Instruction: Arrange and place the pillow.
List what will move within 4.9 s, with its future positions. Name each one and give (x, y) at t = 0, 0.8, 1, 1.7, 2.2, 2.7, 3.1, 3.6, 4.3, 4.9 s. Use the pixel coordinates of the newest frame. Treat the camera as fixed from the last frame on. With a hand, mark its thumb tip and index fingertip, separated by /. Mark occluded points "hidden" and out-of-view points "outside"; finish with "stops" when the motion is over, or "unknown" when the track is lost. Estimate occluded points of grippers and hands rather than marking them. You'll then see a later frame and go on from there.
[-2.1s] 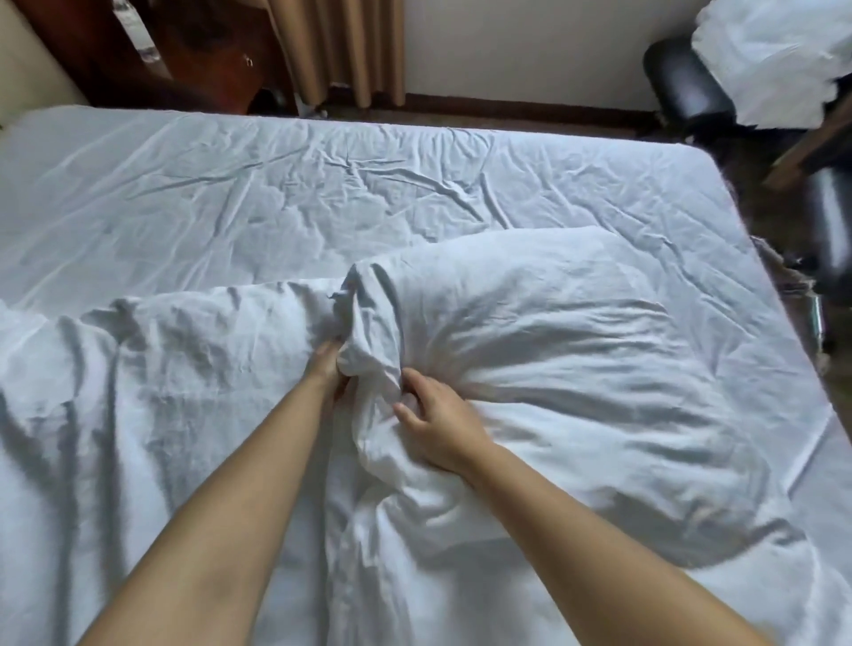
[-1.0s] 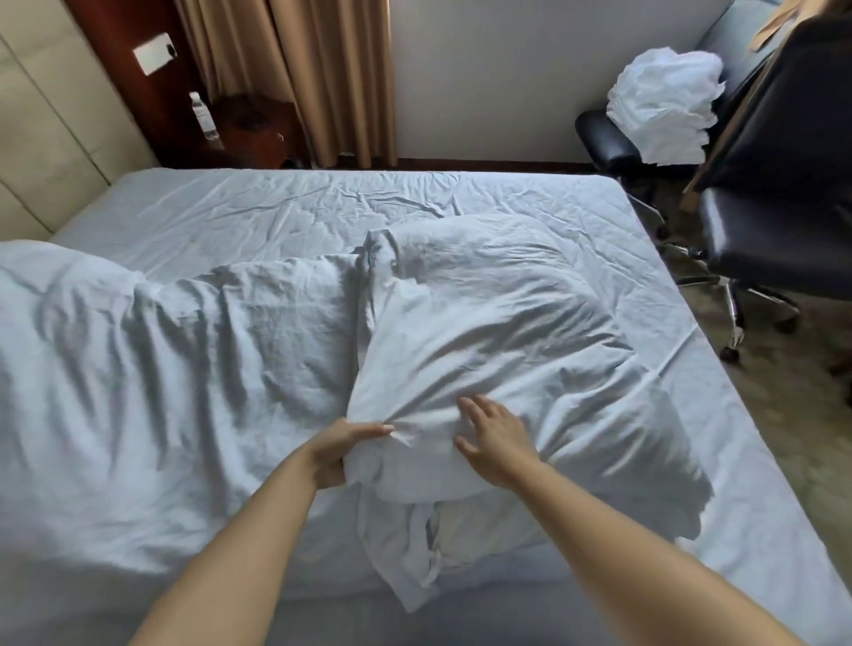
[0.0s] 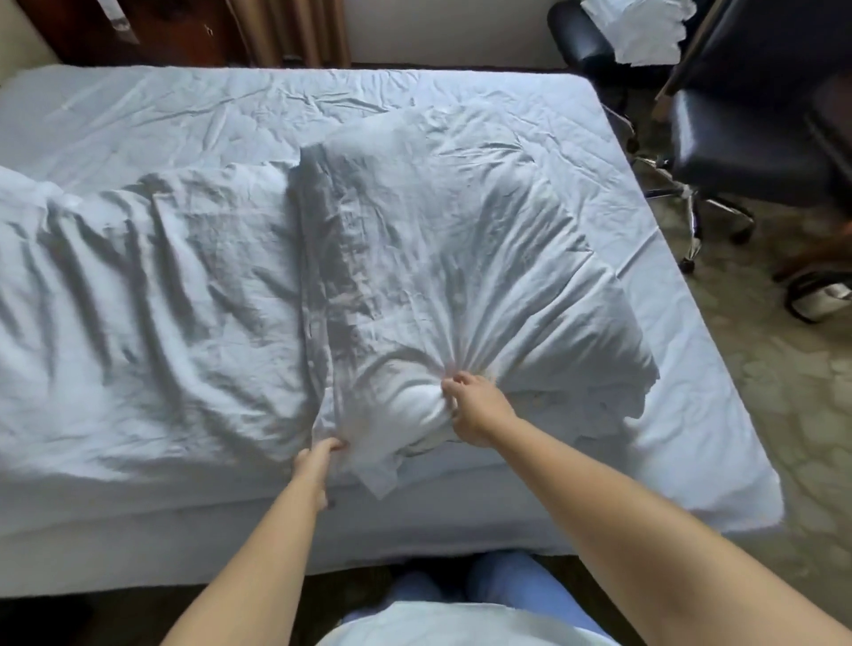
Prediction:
white quilt: (319, 306) (308, 298) (309, 302) (307, 307) (300, 318) (269, 304) stops
left hand: (353, 443)/(346, 450) (325, 420)/(340, 402) (341, 437)/(335, 434) (336, 380)/(325, 387) (347, 396)/(326, 360) (347, 373)/(347, 351) (316, 404)/(318, 366) (280, 419)/(278, 386) (425, 412)/(438, 346) (405, 431)/(423, 371)
right hand: (457, 409)/(443, 391) (414, 406)/(415, 403) (415, 421)/(415, 418) (414, 380)/(423, 386) (465, 391)/(465, 362) (466, 347)/(459, 298) (438, 358)/(422, 310) (392, 422)/(382, 348) (535, 379)/(502, 343) (501, 405)/(472, 356)

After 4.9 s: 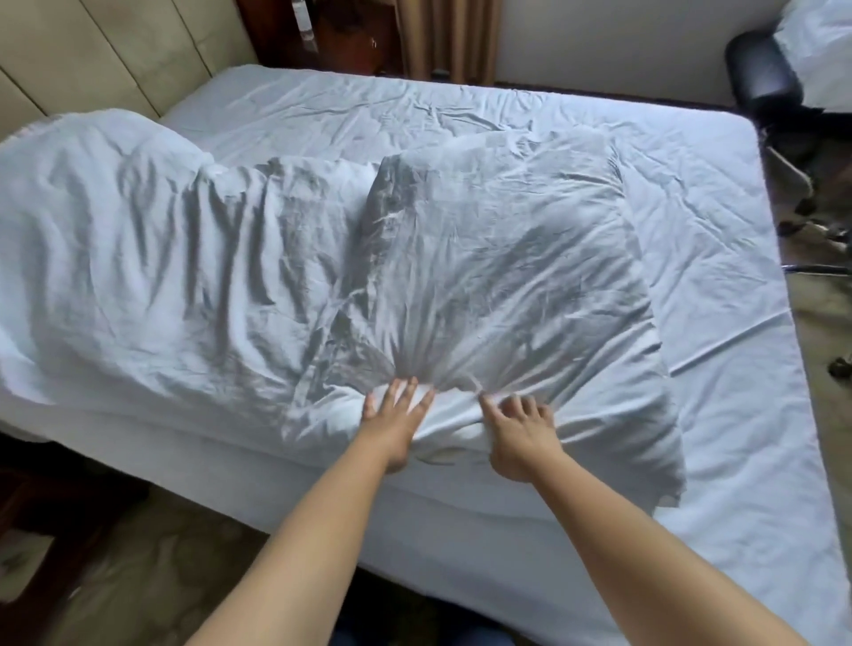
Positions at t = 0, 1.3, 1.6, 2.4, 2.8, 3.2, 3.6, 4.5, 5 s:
white quilt: (333, 293) (272, 271) (272, 271) (204, 253) (225, 261) (228, 266) (233, 265) (372, 300) (399, 280)
left hand: (392, 440)/(431, 388) (17, 318)/(37, 292) outside outside outside outside/(2, 251) outside (158, 271)/(175, 235) (215, 226)/(220, 198)
right hand: (496, 449)/(484, 389) (75, 318)/(94, 262) (49, 270)/(73, 230) outside (12, 250)/(35, 250) outside/(56, 214) (13, 188)/(45, 189) (218, 227)/(238, 226) (288, 168)/(305, 163)

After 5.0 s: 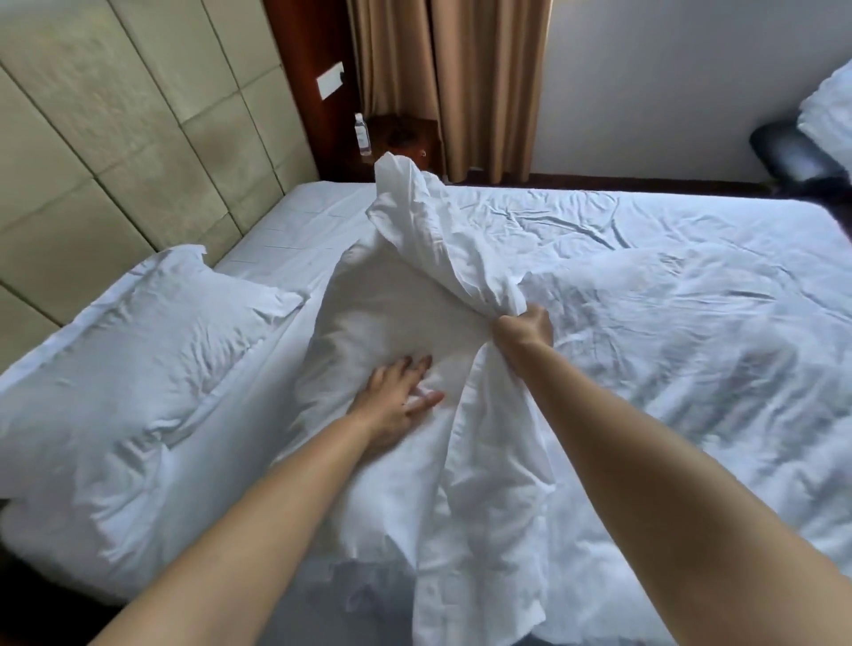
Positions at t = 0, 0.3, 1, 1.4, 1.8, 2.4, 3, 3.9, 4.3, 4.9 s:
white quilt: (546, 400) (566, 407) (568, 409) (564, 408) (564, 414) (565, 424) (567, 422) (560, 424) (549, 411) (562, 425)
left hand: (444, 394)/(426, 355) (482, 478)/(483, 445) (358, 515)/(376, 470) (320, 562)/(326, 500) (331, 569)/(297, 475) (291, 515)/(298, 477) (343, 569)/(348, 487) (344, 524)/(316, 474) (275, 496)/(310, 466) (309, 602)/(306, 528)
right hand: (510, 326)/(513, 314) (555, 423)/(577, 429) (496, 499)/(506, 442) (345, 582)/(360, 505) (369, 506)/(368, 477) (351, 547)/(328, 491) (387, 578)/(380, 489) (379, 515)/(385, 481) (382, 512)/(382, 481) (439, 615)/(417, 539)

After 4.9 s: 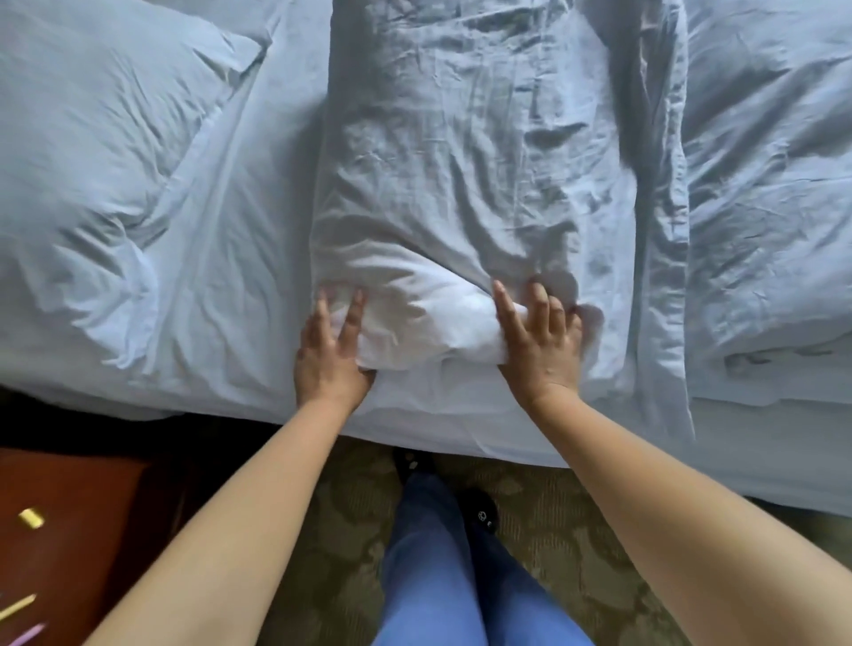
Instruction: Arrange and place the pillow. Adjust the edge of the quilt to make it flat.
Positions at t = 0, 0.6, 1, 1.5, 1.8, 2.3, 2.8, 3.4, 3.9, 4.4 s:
white quilt: (626, 180) (675, 152) (658, 170) (674, 175) (672, 167) (690, 178) (701, 135) (740, 135) (736, 143) (742, 153)
left hand: (376, 365)/(361, 290) (330, 341)/(364, 317) (375, 377)/(371, 296) (378, 347)/(418, 344) (437, 302)/(463, 260) (520, 328)/(532, 260) (588, 287)/(556, 200) (630, 298)/(604, 219) (641, 379)/(598, 269) (679, 363)/(631, 275)
right hand: (519, 361)/(503, 282) (536, 302)/(519, 274) (500, 371)/(468, 304) (522, 388)/(503, 354) (533, 308)/(534, 276) (588, 275)/(664, 233) (632, 139)/(649, 90) (664, 231)/(646, 222) (639, 283)/(628, 314) (670, 304)/(687, 319)

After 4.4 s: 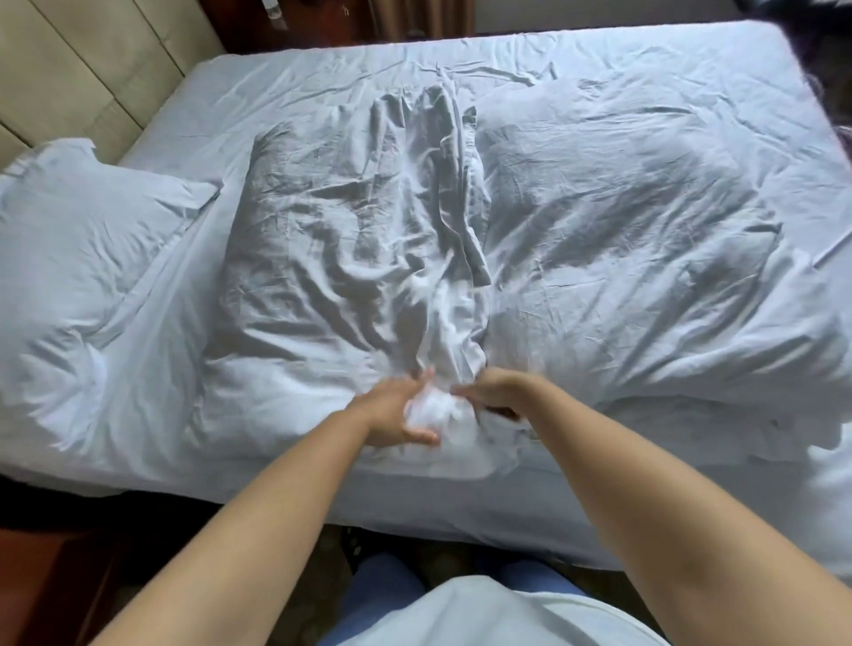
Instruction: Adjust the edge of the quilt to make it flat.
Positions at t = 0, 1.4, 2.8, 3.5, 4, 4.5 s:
white quilt: (486, 273) (463, 264) (455, 270) (459, 280) (465, 300) (462, 282)
left hand: (443, 442)/(430, 365) (427, 225)/(414, 205) (424, 214)/(425, 197) (421, 252)/(419, 240) (434, 376)/(429, 364) (415, 375)/(418, 349)
right hand: (449, 391)/(465, 403) (437, 218)/(445, 214) (442, 193)/(453, 174) (441, 262)/(446, 252) (444, 369)/(448, 352) (456, 368)/(458, 346)

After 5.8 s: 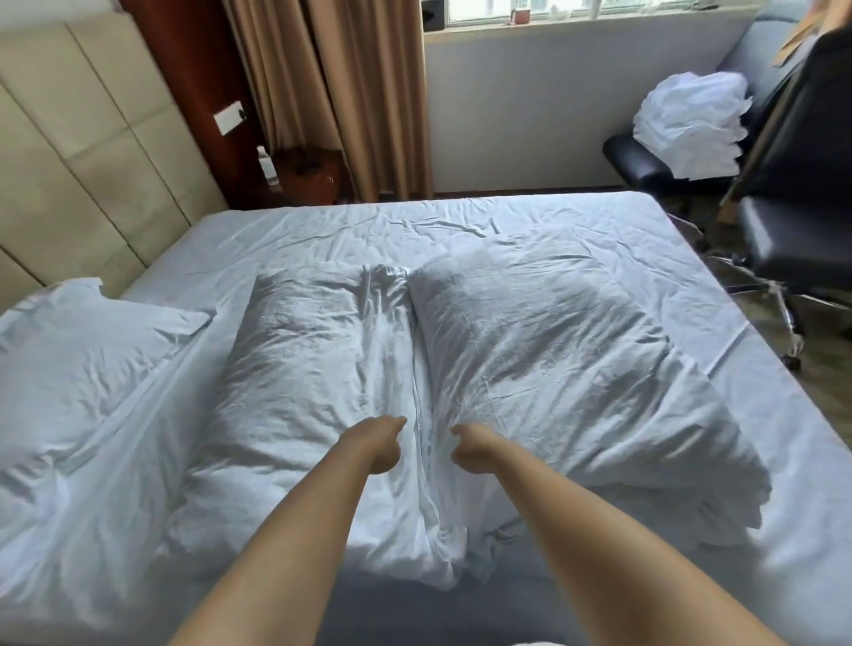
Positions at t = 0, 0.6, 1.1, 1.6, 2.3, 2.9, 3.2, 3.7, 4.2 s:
white quilt: (439, 400) (439, 400) (439, 400) (443, 410) (441, 402) (452, 366) (454, 365) (450, 351) (570, 357)
left hand: (389, 436)/(402, 412) (311, 427)/(331, 400) (220, 421)/(226, 402) (221, 421)/(210, 414) (241, 426)/(238, 427) (344, 371)/(345, 357) (350, 393)/(337, 385) (380, 310)/(376, 322) (727, 271)/(717, 290)
right hand: (461, 448)/(455, 424) (388, 422)/(377, 399) (256, 413)/(256, 393) (229, 418)/(243, 388) (227, 374)/(252, 394) (349, 314)/(357, 306) (362, 310)/(362, 313) (390, 241)/(388, 243) (683, 222)/(686, 231)

